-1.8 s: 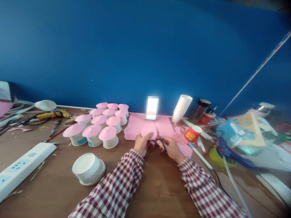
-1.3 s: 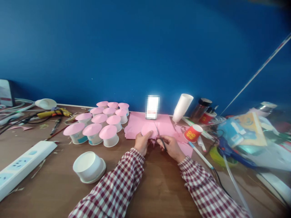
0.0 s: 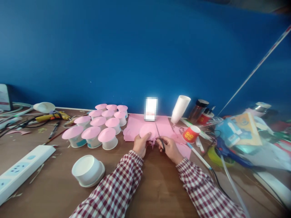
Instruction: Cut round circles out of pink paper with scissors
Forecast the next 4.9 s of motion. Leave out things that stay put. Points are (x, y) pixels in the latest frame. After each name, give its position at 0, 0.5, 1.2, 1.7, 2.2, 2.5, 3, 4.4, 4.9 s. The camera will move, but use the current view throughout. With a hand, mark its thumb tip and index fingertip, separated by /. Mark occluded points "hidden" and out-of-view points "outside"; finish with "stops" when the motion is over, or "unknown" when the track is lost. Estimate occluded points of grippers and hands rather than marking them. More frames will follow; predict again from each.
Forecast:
right hand: (156, 140)/(156, 142) (157, 140)/(160, 138) (158, 137)/(162, 142) (158, 137)/(162, 142) (158, 137)/(162, 142) (158, 137)/(162, 142) (156, 140)/(158, 134) (158, 137)/(155, 136) (158, 138)/(155, 137)

